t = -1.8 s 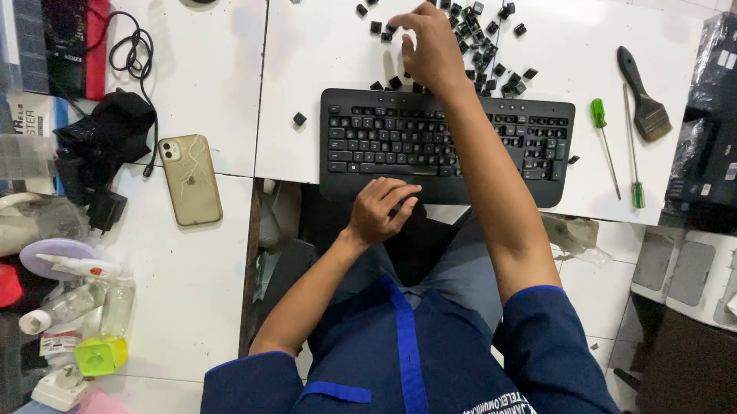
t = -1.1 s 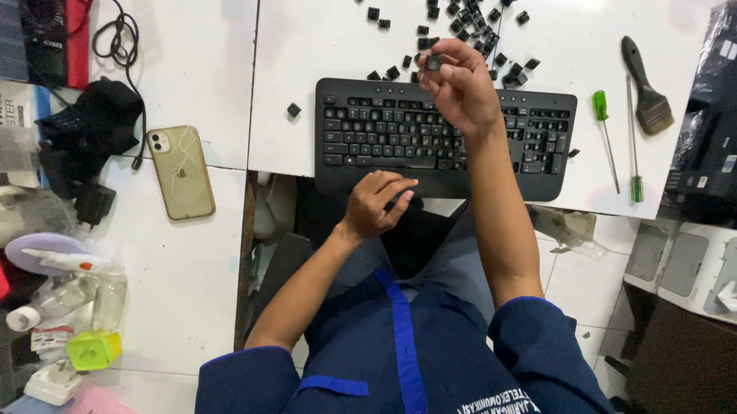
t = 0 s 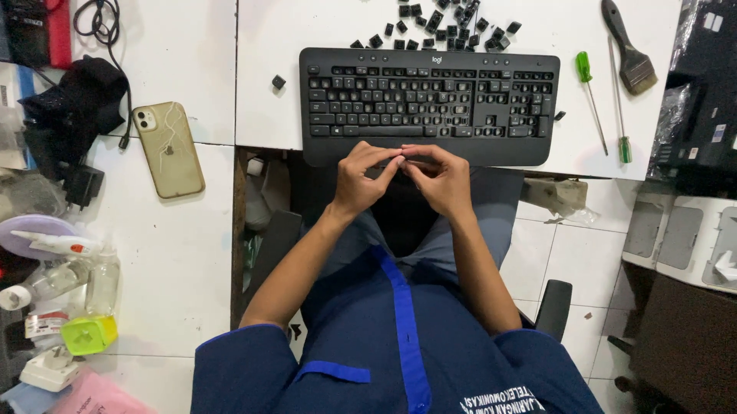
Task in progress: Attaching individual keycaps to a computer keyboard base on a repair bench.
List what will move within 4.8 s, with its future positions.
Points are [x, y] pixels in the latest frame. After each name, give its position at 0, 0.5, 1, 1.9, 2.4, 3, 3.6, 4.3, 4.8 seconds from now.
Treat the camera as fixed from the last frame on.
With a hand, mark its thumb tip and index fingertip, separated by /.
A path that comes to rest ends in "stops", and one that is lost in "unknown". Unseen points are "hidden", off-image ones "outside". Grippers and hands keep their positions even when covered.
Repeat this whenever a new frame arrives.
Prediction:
black keycap: [403, 156] [412, 118] [405, 116] [406, 117] [405, 117] [404, 118] hidden hidden hidden
black keycap: [375, 41] [375, 41] [375, 41] [375, 41] [375, 41] [375, 41] [376, 44] [426, 67] [403, 137]
left hand: [403, 158]/[403, 150] [389, 148]/[393, 136] [388, 148]/[393, 138] [387, 149]/[394, 139] [388, 150]/[395, 141] [388, 155]/[393, 144] [389, 157]/[394, 145] [386, 153]/[392, 144] [393, 155]/[390, 132]
right hand: [401, 164]/[403, 149] [410, 125]/[408, 110] [413, 120]/[406, 115] [410, 126]/[407, 114] [413, 123]/[410, 123] [410, 122]/[404, 118] [367, 41]/[374, 39] [438, 70]/[419, 54] [411, 143]/[405, 125]

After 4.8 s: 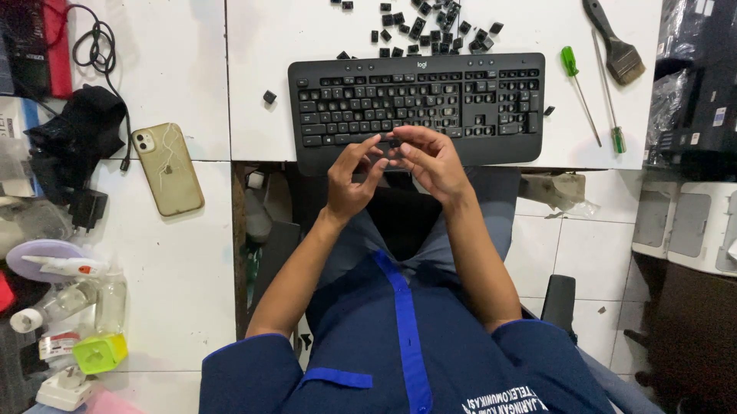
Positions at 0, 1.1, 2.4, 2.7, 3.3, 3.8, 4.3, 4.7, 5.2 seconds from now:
black keycap: [394, 141] [394, 159] hidden hidden hidden hidden hidden hidden hidden
black keycap: [386, 36] hidden [381, 31] [402, 69] [379, 145] [382, 152] [382, 147] [397, 126] [423, 76]
left hand: [385, 159]/[380, 137] [393, 161]/[397, 145] [386, 161]/[391, 146] [384, 160]/[390, 147] [373, 153]/[377, 152] [383, 153]/[383, 148] [386, 154]/[381, 138] stops
right hand: [403, 147]/[396, 130] [394, 164]/[397, 151] [375, 36]/[371, 26] [411, 65]/[403, 60] [375, 155]/[385, 142] [384, 160]/[387, 148] [390, 153]/[384, 147] [401, 130]/[395, 122] [428, 79]/[423, 69]

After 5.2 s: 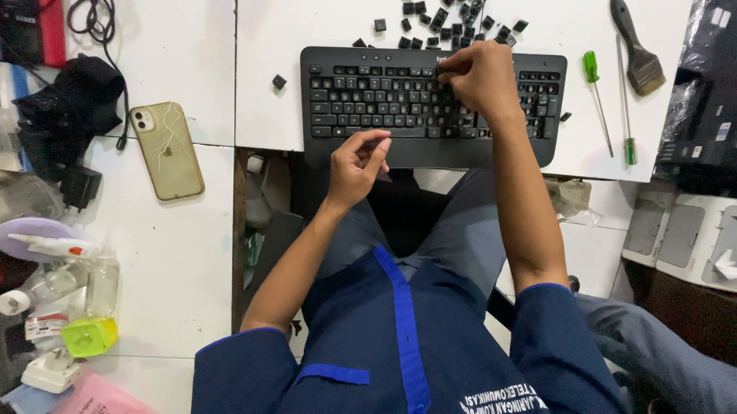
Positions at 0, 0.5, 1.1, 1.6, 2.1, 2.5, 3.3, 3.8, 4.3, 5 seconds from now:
black keycap: hidden hidden hidden hidden hidden hidden [405, 16] [409, 8] [411, 75] [389, 144]
right hand: [444, 75]/[440, 64] [447, 68]/[440, 68] [446, 74]/[441, 65] [445, 75]/[440, 69] [444, 79]/[445, 74] [444, 66]/[437, 70] [406, 16]/[399, 5] [418, 14]/outside [418, 82]/[407, 64] [392, 153]/[388, 136]

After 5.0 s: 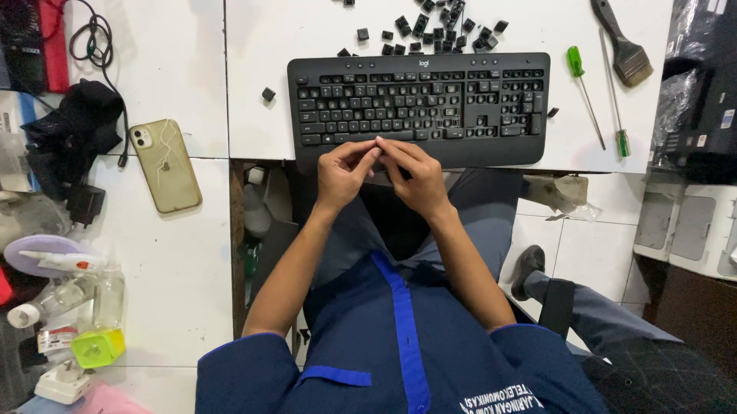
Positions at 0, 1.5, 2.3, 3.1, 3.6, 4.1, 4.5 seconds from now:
black keycap: [379, 147] [473, 86] [487, 81] [518, 86] [516, 86] [515, 86] hidden
left hand: [379, 152]/[376, 140] [379, 153]/[384, 149] stops
right hand: [382, 156]/[376, 139] [476, 94]/[472, 77] [487, 93]/[482, 73] [522, 96]/[516, 79] [520, 94]/[515, 79] [516, 84]/[511, 88] [532, 44]/[521, 37]

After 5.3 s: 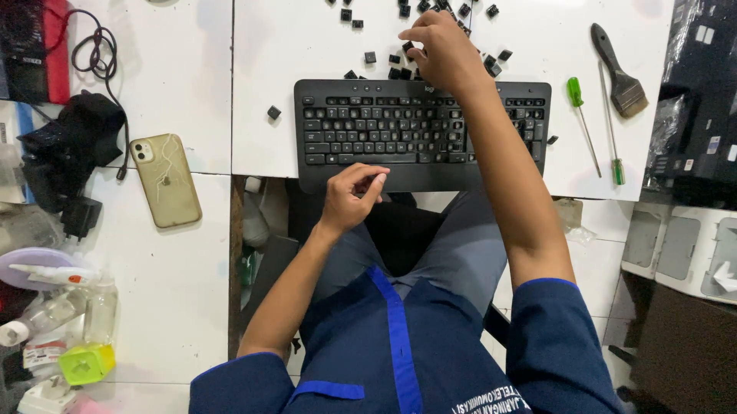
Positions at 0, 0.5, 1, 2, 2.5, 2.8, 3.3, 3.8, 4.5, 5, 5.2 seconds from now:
black keycap: hidden [404, 46] [436, 64] [395, 180] [395, 186] [396, 187] [396, 183] [435, 156] [434, 143] stops
left hand: [382, 178]/[389, 173] [382, 180]/[389, 173] [382, 178]/[388, 173] [396, 189]/[394, 168] [396, 189]/[398, 176] [398, 192]/[401, 177] [397, 191]/[401, 169] [395, 187]/[400, 170] stops
right hand: [409, 52]/[401, 33] [402, 53]/[397, 41] [442, 63]/[427, 59] [401, 178]/[394, 168] [398, 193]/[398, 173] [401, 192]/[399, 178] [401, 190]/[398, 179] [432, 159]/[432, 146] [436, 146]/[431, 139] stops

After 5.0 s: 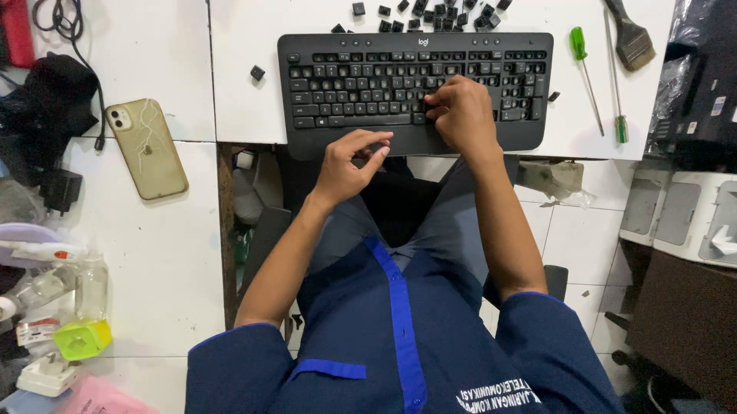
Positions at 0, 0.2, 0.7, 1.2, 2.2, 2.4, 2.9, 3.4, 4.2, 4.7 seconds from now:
black keycap: [430, 106] [429, 105] [441, 93] [434, 95] [435, 86] hidden hidden hidden hidden hidden
black keycap: [385, 10] [385, 10] [385, 10] [385, 10] [385, 10] [385, 10] [383, 5] [389, 45] [381, 140] [429, 65]
left hand: [388, 149]/[393, 133] [386, 149]/[392, 134] [387, 148]/[391, 133] [387, 147]/[393, 133] [386, 149]/[393, 138] [384, 152]/[391, 141] [384, 153]/[392, 142] [384, 152]/[390, 139] [379, 142]/[380, 130] [382, 141]/[383, 119]
right hand: [432, 111]/[428, 104] [435, 111]/[428, 103] [441, 100]/[438, 86] [437, 98]/[433, 88] [451, 88]/[433, 85] [414, 21]/[406, 14] [380, 8]/outside [401, 52]/[384, 37] [388, 146]/[382, 133] [436, 75]/[430, 60]

